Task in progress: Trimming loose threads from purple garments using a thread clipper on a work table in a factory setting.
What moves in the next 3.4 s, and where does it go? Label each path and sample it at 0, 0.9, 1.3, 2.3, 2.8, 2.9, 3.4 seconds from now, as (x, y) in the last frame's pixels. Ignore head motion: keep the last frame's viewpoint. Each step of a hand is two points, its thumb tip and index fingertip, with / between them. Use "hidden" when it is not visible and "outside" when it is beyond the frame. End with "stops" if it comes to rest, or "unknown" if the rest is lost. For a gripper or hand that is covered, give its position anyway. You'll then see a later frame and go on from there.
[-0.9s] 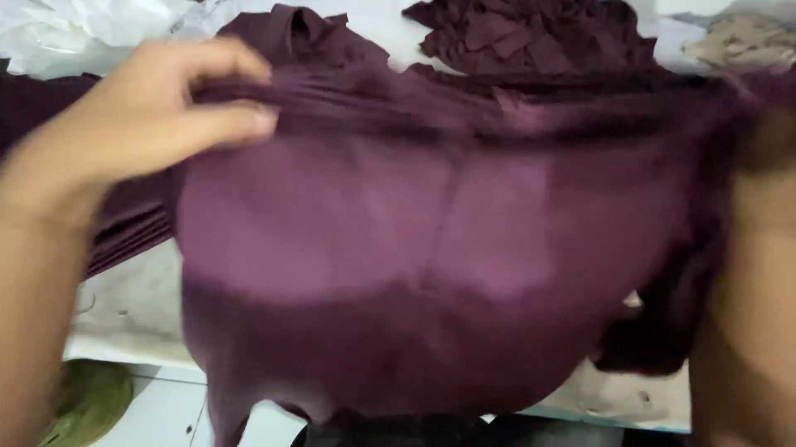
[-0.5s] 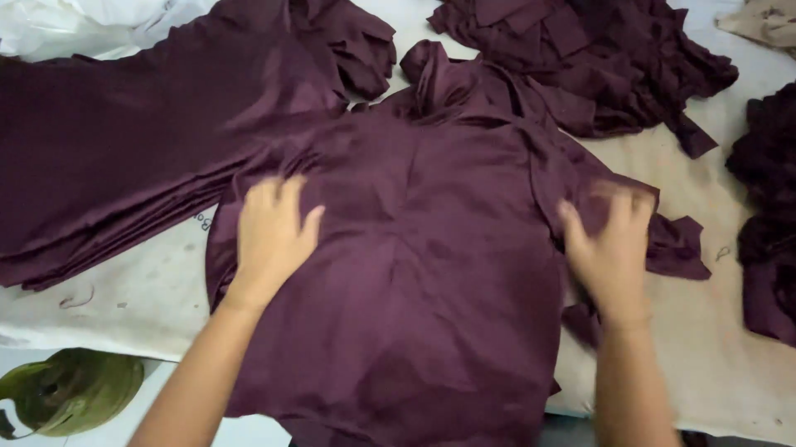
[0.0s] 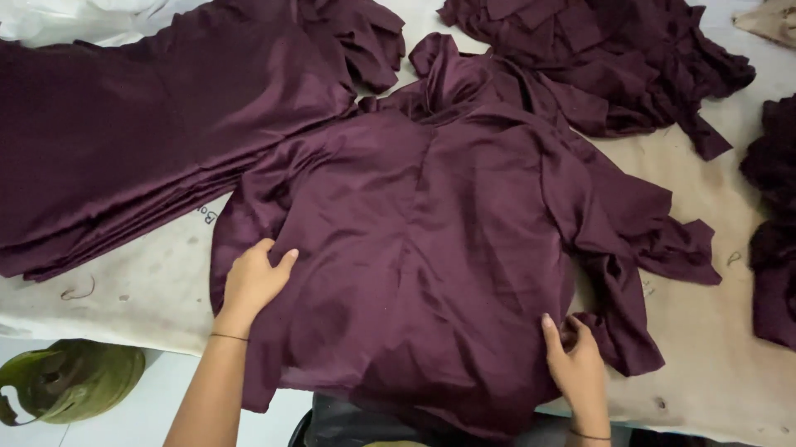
yellow thread clipper: hidden hidden (608, 302) (634, 333) (432, 254) (421, 250) (413, 247)
left hand: (292, 253)/(275, 250) (388, 242)/(389, 243) stops
right hand: (544, 319)/(568, 321) (577, 334)/(576, 315) (665, 325)/(674, 314) (620, 329)/(634, 336) (425, 259)/(432, 245) (416, 256)/(422, 243) (412, 250)/(415, 241)

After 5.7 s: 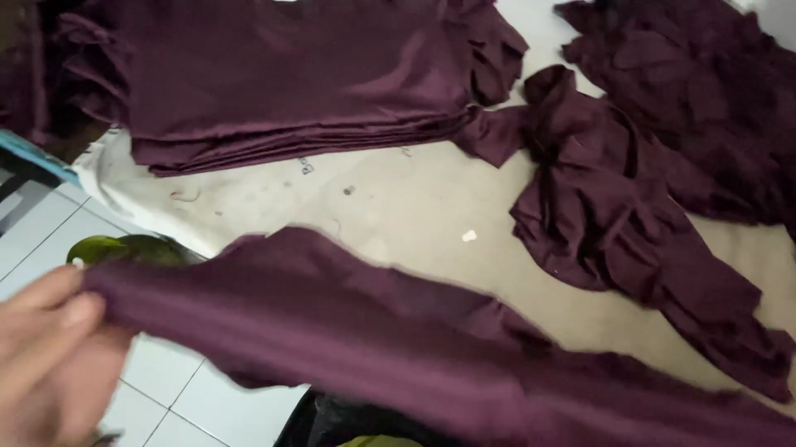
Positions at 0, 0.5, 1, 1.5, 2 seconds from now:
purple satin blouse: (429, 358) (349, 141) outside (291, 43) (295, 44)
left hand: (90, 302)/(106, 275) (10, 64)/(18, 59) unknown

